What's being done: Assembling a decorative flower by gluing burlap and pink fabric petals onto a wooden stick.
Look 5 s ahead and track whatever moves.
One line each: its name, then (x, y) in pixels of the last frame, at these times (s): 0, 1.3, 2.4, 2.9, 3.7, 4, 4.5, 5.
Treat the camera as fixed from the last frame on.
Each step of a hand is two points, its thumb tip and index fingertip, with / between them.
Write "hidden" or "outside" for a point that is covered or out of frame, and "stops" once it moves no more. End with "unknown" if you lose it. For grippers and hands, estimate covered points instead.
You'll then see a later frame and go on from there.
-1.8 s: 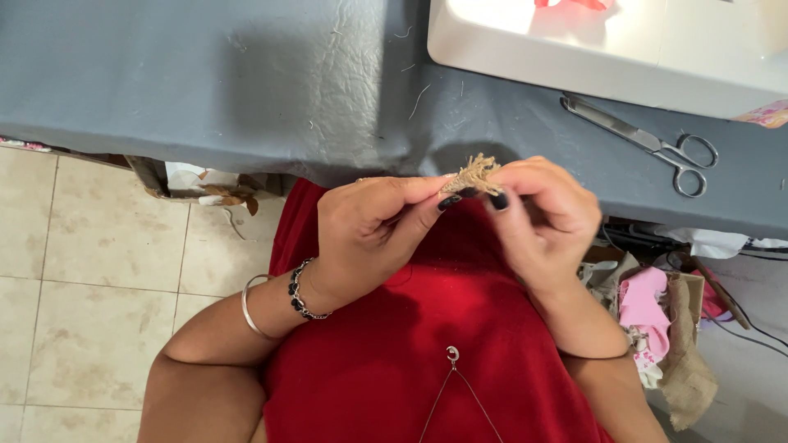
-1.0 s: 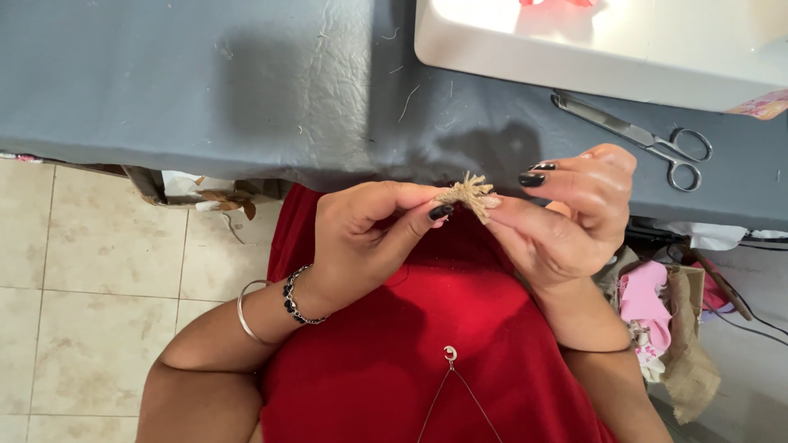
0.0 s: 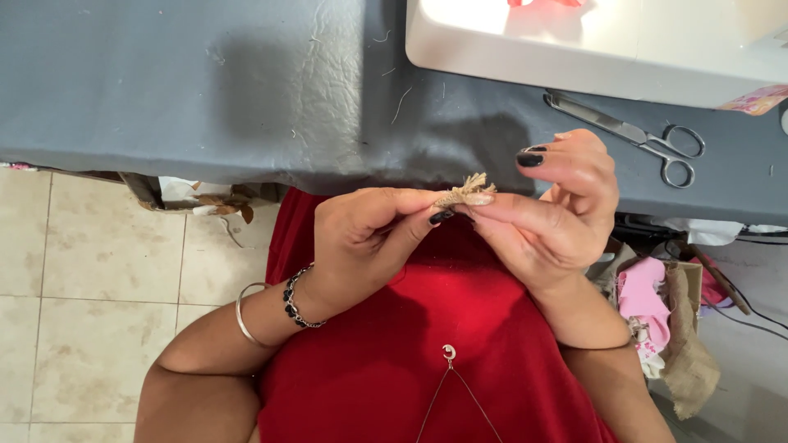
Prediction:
wooden stick with burlap tip: (453, 198) (455, 213) (394, 165) (399, 163) (570, 88) (528, 83) (484, 114) (492, 121)
left hand: (432, 211)/(443, 199) (437, 220)/(449, 214) (385, 127)/(419, 104) (362, 100)/(419, 116) (241, 160)/(234, 179) (287, 162)/(291, 162) (475, 109)/(480, 54) (508, 58)/(512, 55)
right hand: (464, 209)/(478, 204) (472, 257)/(498, 186) (387, 243)/(391, 234) (393, 245)/(395, 236) (493, 203)/(505, 181) (485, 191)/(491, 165) (476, 201)/(475, 184) (482, 200)/(476, 186)

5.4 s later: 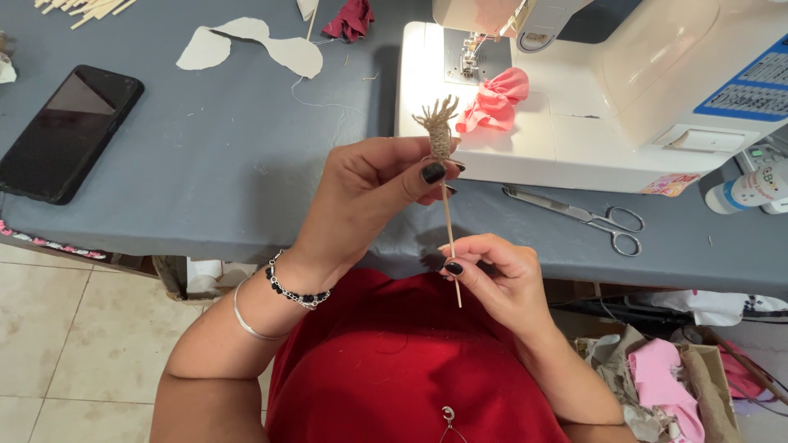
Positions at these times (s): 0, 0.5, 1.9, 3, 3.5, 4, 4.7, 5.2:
wooden stick with burlap tip: (446, 202) (444, 206) (508, 246) hidden (489, 226) stops
gathered pink fabric petals: (495, 101) (495, 101) (495, 101) (462, 231) (466, 246) (473, 249) (474, 242) (448, 265)
left hand: (439, 169)/(450, 167) (433, 177)/(450, 165) (444, 131)/(456, 102) (418, 216)/(408, 212) (437, 246)/(429, 235) (435, 245)/(450, 219) (460, 296)/(457, 235) (447, 259)/(453, 282)
right hand: (452, 262)/(447, 252) (452, 267)/(449, 259) (563, 292)/(555, 272) (476, 233)/(486, 223) (487, 244)/(484, 238) (491, 250)/(488, 241) (461, 263)/(462, 247) (465, 318)/(511, 222)

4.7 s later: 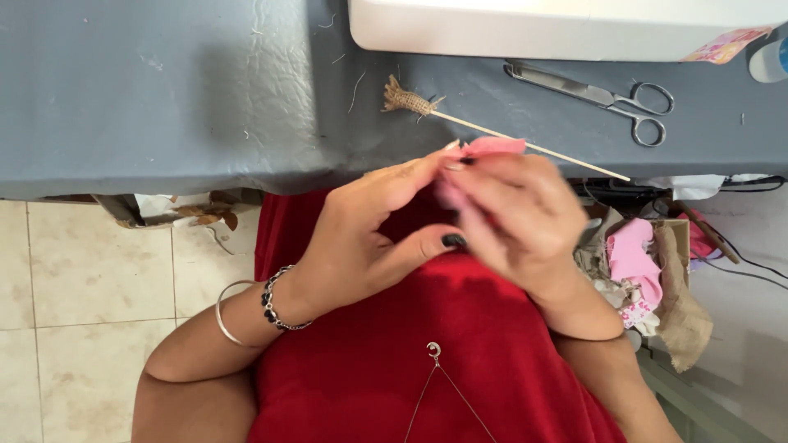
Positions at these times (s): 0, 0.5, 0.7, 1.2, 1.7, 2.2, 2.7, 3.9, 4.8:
gathered pink fabric petals: (474, 162) (439, 201) (440, 184) (454, 206) (461, 205) (464, 204) (465, 193) (498, 197) (461, 203)
left hand: (456, 239)/(449, 155) (438, 193)/(446, 220) (436, 200)/(443, 177) (437, 205)/(434, 181) (429, 185)/(443, 160) (411, 185)/(441, 143) (471, 228)/(459, 203) (457, 256)/(447, 195) (433, 187)/(432, 196)
right hand: (455, 191)/(456, 171) (462, 261)/(525, 129) (497, 185)/(527, 148) (466, 197)/(484, 188) (465, 237)/(481, 159) (456, 214)/(465, 176) (490, 192)/(482, 186) (496, 188)/(512, 183) (461, 207)/(466, 190)

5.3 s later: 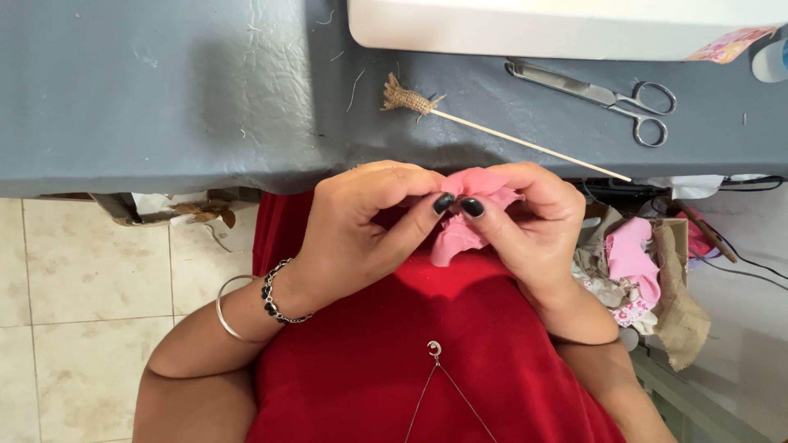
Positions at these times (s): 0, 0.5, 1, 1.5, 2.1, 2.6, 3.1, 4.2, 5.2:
wooden stick with burlap tip: (502, 137) (502, 137) (502, 137) (502, 137) (502, 137) (502, 137) (430, 195) (452, 198) (444, 204)
gathered pink fabric petals: (468, 209) (466, 214) (461, 203) (463, 205) (488, 207) (504, 181) (447, 241) (476, 202) (454, 218)
left hand: (441, 200)/(443, 196) (454, 214)/(450, 195) (430, 209)/(437, 201) (436, 209)/(443, 207) (443, 202)/(448, 192) (426, 217)/(436, 207) (420, 195)/(435, 187) (442, 202)/(453, 187) (428, 206)/(438, 181)
right hand: (467, 200)/(467, 189) (469, 199)/(474, 192) (450, 227)/(473, 181) (465, 213)/(477, 204) (498, 202)/(506, 198) (513, 171)/(512, 171) (448, 234)/(441, 226) (486, 180)/(490, 171) (468, 206)/(477, 181)

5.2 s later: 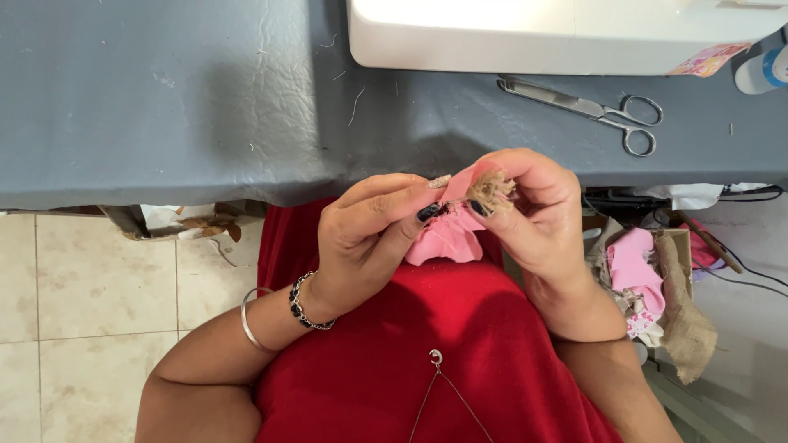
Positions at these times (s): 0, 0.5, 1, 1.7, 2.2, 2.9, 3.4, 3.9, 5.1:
wooden stick with burlap tip: (441, 207) (441, 205) (426, 158) (353, 180) (228, 112) (247, 102) stops
gathered pink fabric petals: (452, 224) (448, 220) (473, 167) (486, 131) (486, 131) (479, 131) (452, 134) (454, 142) (445, 125)
clear glue bottle with white nozzle: (765, 71) (765, 71) (765, 71) (765, 71) (744, 104) (693, 190) (648, 156) (612, 128) hidden
left hand: (426, 211)/(436, 187) (418, 209)/(430, 193) (419, 173)/(417, 122) (425, 175)/(453, 177) (299, 108)/(321, 111) (435, 92)/(425, 141) (405, 136)/(406, 127) (459, 179)/(447, 134) (456, 154)/(460, 146)
right hand: (464, 210)/(472, 187) (457, 209)/(468, 185) (486, 135)/(483, 107) outside unknown

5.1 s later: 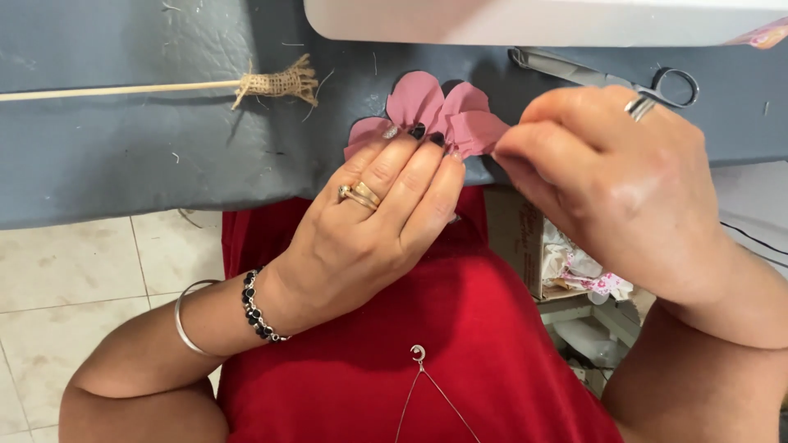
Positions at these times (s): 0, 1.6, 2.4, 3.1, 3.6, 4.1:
gathered pink fabric petals: (431, 121) (421, 128) (421, 128) (417, 128) (413, 134) (407, 127)
clear glue bottle with white nozzle: hidden (773, 214) (566, 118) (560, 129) (553, 132) (566, 134)
left hand: (447, 176)/(453, 165) (430, 203)/(454, 179) (436, 218)/(435, 192) (344, 128)/(342, 188) (381, 199)/(384, 181) (366, 184)/(357, 171)
right hand: (502, 134)/(519, 149) outside (704, 38)/(548, 61) (679, 69)/(555, 84) (682, 72)/(553, 88) (678, 86)/(558, 97)

